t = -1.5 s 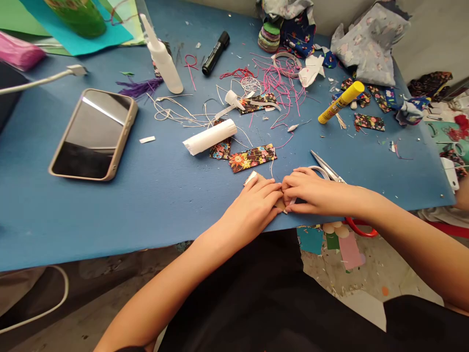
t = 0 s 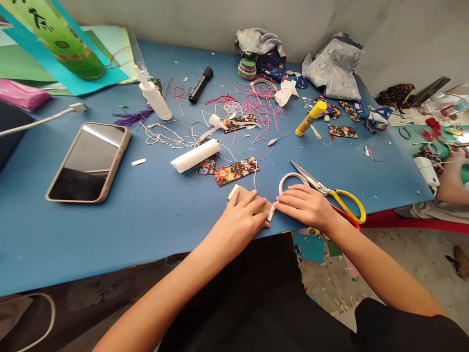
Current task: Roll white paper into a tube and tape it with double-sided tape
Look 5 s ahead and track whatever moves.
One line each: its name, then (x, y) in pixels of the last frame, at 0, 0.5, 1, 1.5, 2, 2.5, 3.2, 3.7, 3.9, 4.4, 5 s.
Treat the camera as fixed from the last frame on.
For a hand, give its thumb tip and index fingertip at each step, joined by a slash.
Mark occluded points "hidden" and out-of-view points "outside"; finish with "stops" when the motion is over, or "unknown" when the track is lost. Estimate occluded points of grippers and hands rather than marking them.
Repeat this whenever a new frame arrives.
left hand: (267, 221)/(269, 218) (271, 216)/(268, 219) (273, 212)/(274, 215) (272, 213)/(272, 216) (270, 213)/(270, 216) (269, 213)/(267, 218) stops

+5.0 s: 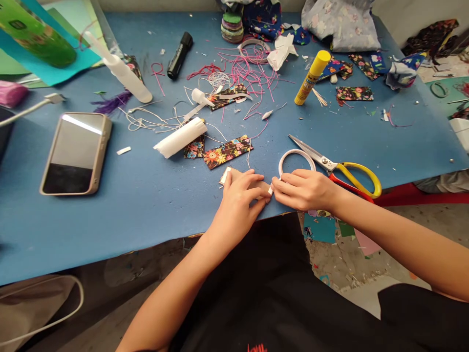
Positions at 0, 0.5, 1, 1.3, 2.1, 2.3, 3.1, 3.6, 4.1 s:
red and yellow handled scissors: (330, 165) (330, 165) (332, 167) (332, 167) (339, 219) (334, 216) (327, 213) (322, 213) (323, 212)
left hand: (265, 197)/(271, 198) (267, 197)/(273, 196) (269, 190)/(273, 185) (271, 190)/(275, 188) (267, 194)/(278, 192) (267, 193)/(279, 190) (267, 193)/(278, 190) (267, 193)/(278, 190) (267, 193)/(275, 182)
right hand: (278, 192)/(277, 190) (290, 191)/(277, 188) (356, 179)/(358, 168) (345, 183)/(349, 176) (353, 244)/(357, 216) (350, 238)/(353, 212) (344, 231)/(340, 207) (343, 231)/(334, 211) (339, 229)/(339, 212)

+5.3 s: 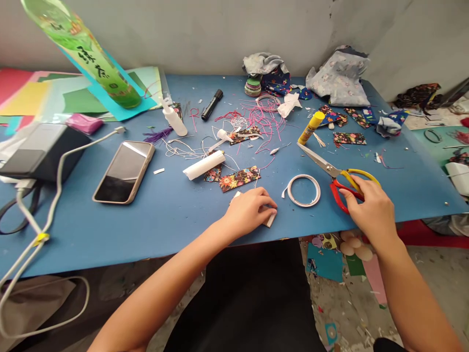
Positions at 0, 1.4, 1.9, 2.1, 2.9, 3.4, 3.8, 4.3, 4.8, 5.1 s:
red and yellow handled scissors: (334, 173) (346, 188) stops
left hand: (273, 208)/(274, 210) (249, 165)/(252, 171) (255, 174)/(256, 188) (255, 173)/(255, 190) (256, 177)/(252, 189) (253, 175)/(250, 185) (250, 181)/(252, 180) (244, 175)/(252, 178) (250, 179)/(247, 194) (243, 228)/(262, 196)
right hand: (341, 190)/(347, 176) (256, 175)/(256, 175) (253, 181)/(253, 179) (252, 184)/(256, 183) (250, 179)/(256, 189) (250, 176)/(253, 184) (251, 180)/(250, 181) (261, 170)/(262, 175) (281, 164)/(280, 163) (296, 179)/(293, 175)

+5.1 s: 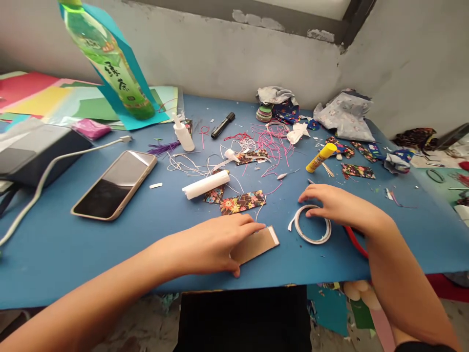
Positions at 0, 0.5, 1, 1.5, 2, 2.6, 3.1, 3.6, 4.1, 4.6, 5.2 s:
white double-sided tape roll: (313, 224) (286, 212) (289, 220) (296, 216) (297, 215) (300, 214) (301, 213) stops
brown cardboard rectangle: (254, 245) (273, 238) (267, 238) (260, 242) (259, 242) (261, 243) (263, 244) (261, 242) (261, 242) (259, 241) (264, 243)
left hand: (241, 265)/(266, 226) (274, 232)/(274, 211) (259, 231)/(266, 230) (254, 232)/(256, 234) (249, 238)/(255, 240) (252, 238)/(255, 239) (252, 237)/(255, 239) (252, 234)/(254, 238) (250, 233)/(248, 237) (244, 227)/(243, 235) (248, 253)/(254, 251)
right hand: (304, 209)/(300, 204) (296, 211)/(289, 214) (288, 221)/(282, 230) (270, 233)/(266, 233) (270, 235)/(265, 236) (273, 233)/(269, 233) (275, 235)/(271, 234) (274, 237)/(270, 234) (274, 238)/(270, 235) (273, 238)/(269, 235) (275, 240)/(275, 238)

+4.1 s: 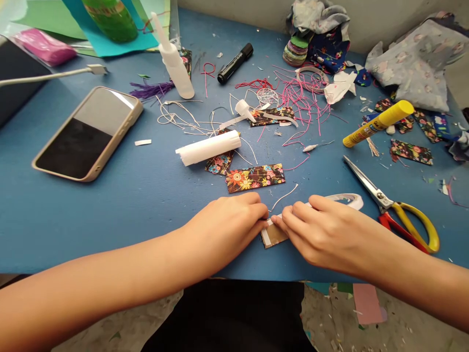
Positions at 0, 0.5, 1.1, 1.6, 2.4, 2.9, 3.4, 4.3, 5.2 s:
white double-sided tape roll: (336, 204) (337, 205) (338, 203) (332, 199) (350, 197) (352, 199) (351, 194) (349, 197) (331, 199)
brown cardboard rectangle: (278, 233) (276, 232) (281, 233) (293, 225) (294, 225) (293, 226) (294, 225) (301, 222) (292, 230)
red and yellow handled scissors: (385, 202) (385, 202) (385, 202) (385, 202) (385, 202) (385, 202) (385, 202) (385, 202) (402, 211)
left hand: (265, 219)/(261, 223) (258, 212)/(255, 219) (259, 241)/(266, 239) (264, 240)/(264, 244) (280, 220)/(284, 225) (280, 220)/(282, 225) (279, 219)/(285, 218) (298, 231)/(301, 219) (311, 214)/(312, 215)
right hand: (295, 229)/(289, 224) (294, 229)/(288, 224) (297, 232)/(295, 228) (352, 204)/(318, 198) (365, 197)/(342, 200) (368, 199)/(340, 202) (369, 201)/(337, 206) (361, 213)/(329, 214) (401, 233)/(407, 215)

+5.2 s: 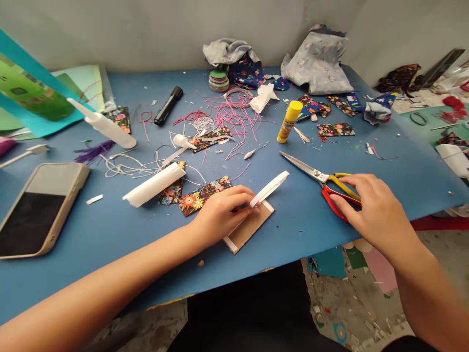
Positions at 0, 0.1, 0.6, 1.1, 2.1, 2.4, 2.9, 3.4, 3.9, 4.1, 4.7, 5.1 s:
white double-sided tape roll: (269, 189) (267, 189) (258, 189) (257, 189) (258, 190) (246, 179) (250, 180) (252, 182) (242, 173) (236, 175) (233, 180) (239, 185)
red and yellow handled scissors: (324, 179) (324, 178) (349, 202) (320, 235) (304, 235) (305, 230) (311, 240) (313, 239) (316, 170) (302, 170) (280, 179) (280, 179)
left hand: (256, 207)/(258, 208) (258, 209)/(258, 209) (258, 212)/(256, 213) (258, 213)/(256, 213) (259, 212)/(259, 215) (255, 207)/(254, 207) (256, 207)/(255, 205) (255, 206)/(256, 205) (245, 200)/(244, 192) (229, 201)/(233, 184) (227, 206)/(227, 199) (223, 212)/(226, 209)
right hand: (332, 196)/(333, 180) (341, 200)/(345, 187) (356, 229)/(365, 210) (329, 267)/(338, 236) (319, 256)/(322, 233) (320, 254)/(320, 231) (327, 266)/(329, 237) (330, 266)/(334, 239) (327, 188)/(332, 170) (311, 180)/(315, 167) (248, 177)/(233, 154) (254, 178)/(241, 161)

